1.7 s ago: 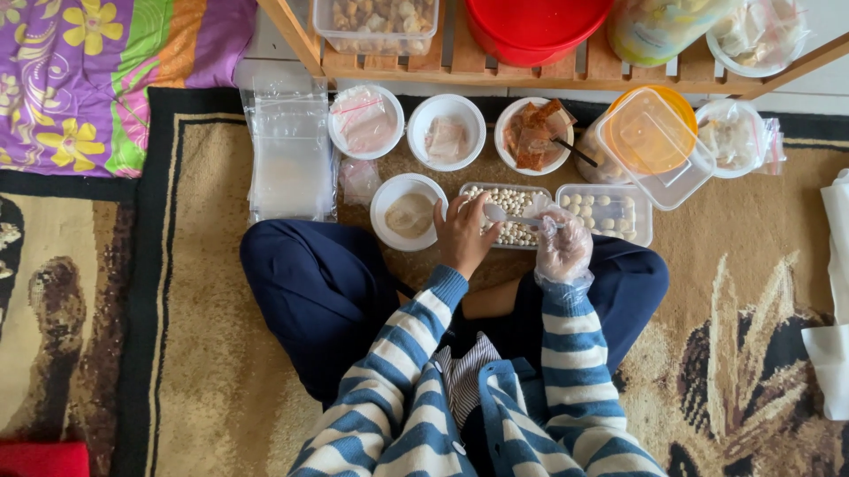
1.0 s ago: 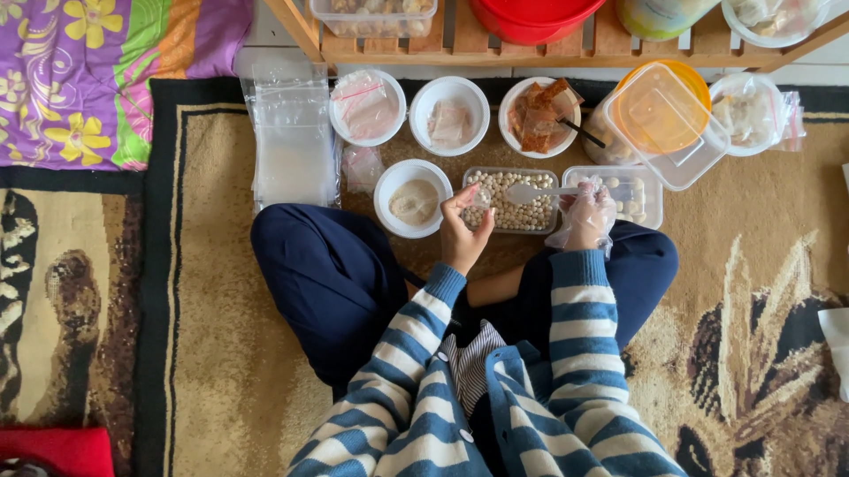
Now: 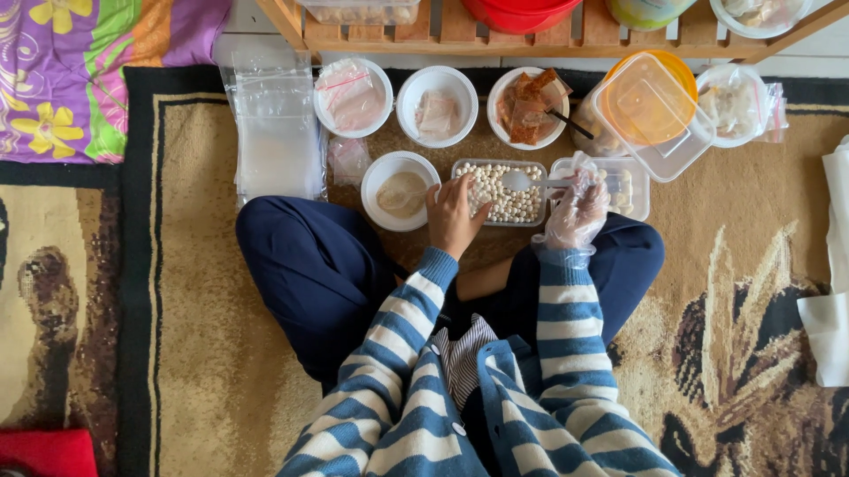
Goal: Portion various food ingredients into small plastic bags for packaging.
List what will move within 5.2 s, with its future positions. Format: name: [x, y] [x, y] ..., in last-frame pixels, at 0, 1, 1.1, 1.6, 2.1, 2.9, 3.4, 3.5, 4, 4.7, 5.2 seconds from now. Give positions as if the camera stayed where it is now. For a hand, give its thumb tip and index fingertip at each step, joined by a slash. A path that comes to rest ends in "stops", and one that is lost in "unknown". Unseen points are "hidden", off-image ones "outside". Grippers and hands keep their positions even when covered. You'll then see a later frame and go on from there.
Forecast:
translucent white plastic spoon: [537, 183] [531, 183] [525, 185] [547, 180] [535, 188] [525, 183] [510, 189] [531, 181] [535, 185] [530, 186] [519, 194]
left hand: [489, 203]/[471, 177] [488, 207]/[474, 173] [489, 206]/[474, 172] [488, 206]/[469, 184] [484, 204]/[461, 202] stops
right hand: [582, 177]/[574, 173] [579, 169]/[576, 172] [572, 169]/[570, 171] [583, 174]/[586, 170] [573, 179]/[581, 170] [567, 176]/[580, 164] [538, 182]/[549, 166] [555, 178]/[567, 164] [577, 180]/[586, 172] [574, 180]/[585, 169] [561, 188]/[573, 174]

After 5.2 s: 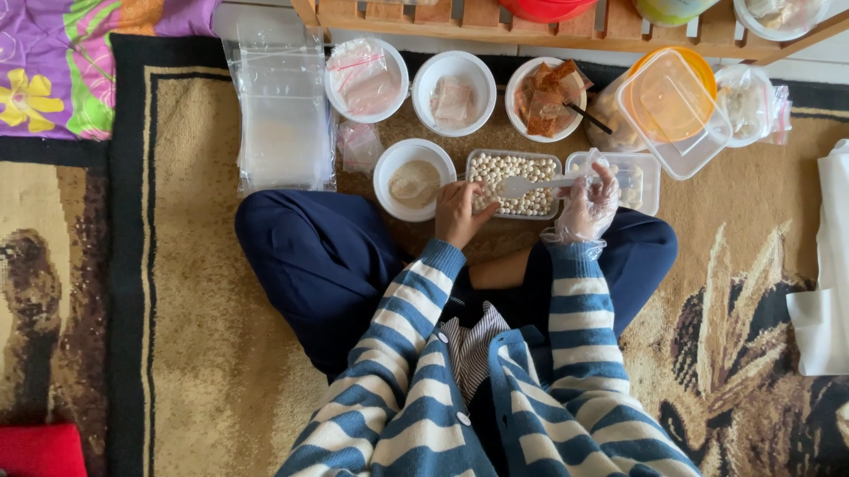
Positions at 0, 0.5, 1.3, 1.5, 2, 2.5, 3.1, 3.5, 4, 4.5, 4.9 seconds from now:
right hand: [580, 179]/[595, 165] [586, 180]/[595, 168] [597, 174]/[601, 172] [592, 174]/[600, 168] [591, 173]/[601, 168] [584, 173]/[592, 167] [575, 171]/[578, 164] [598, 175]/[601, 172] [593, 175]/[602, 170] [592, 175]/[602, 167] [582, 173]/[588, 166]

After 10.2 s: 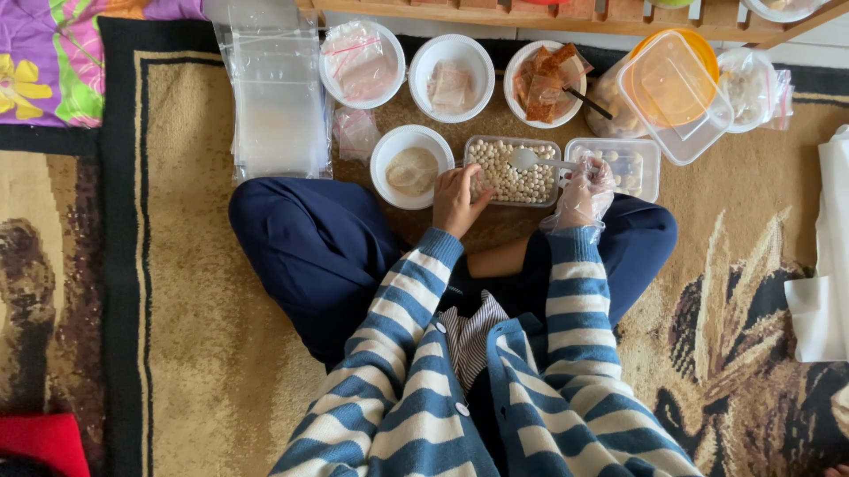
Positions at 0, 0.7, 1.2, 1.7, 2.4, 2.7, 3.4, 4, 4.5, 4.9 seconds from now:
small clear plastic bag of white beads: [479, 183] [479, 183] [479, 183] [479, 182] [479, 182] [479, 182] [479, 182] [479, 183] [478, 182] [455, 179]
left hand: [492, 191]/[478, 165] [493, 191]/[478, 164] [493, 192]/[479, 164] [493, 191]/[479, 164] [493, 190]/[479, 163] [493, 190]/[479, 163] [492, 191]/[479, 163] [493, 190]/[479, 164] [493, 189]/[480, 162] [445, 167]/[450, 145]

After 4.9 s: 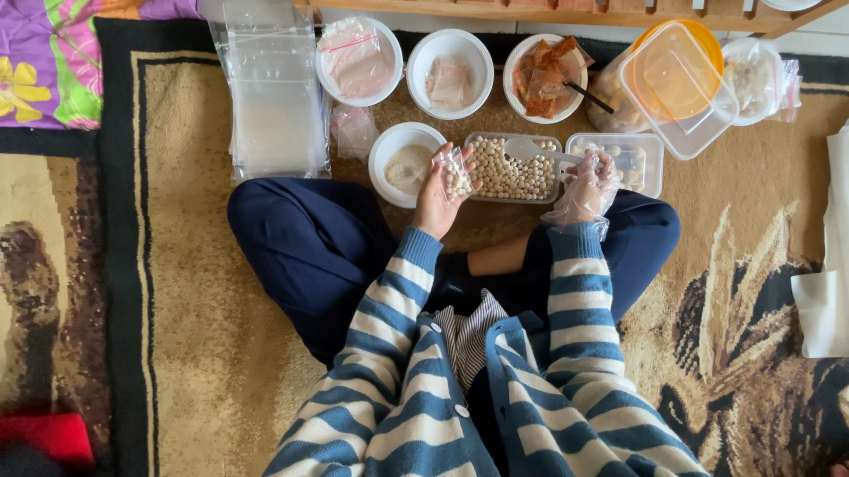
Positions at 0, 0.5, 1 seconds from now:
left hand: [444, 164]/[450, 142] [475, 193]/[462, 145] [477, 192]/[461, 136]

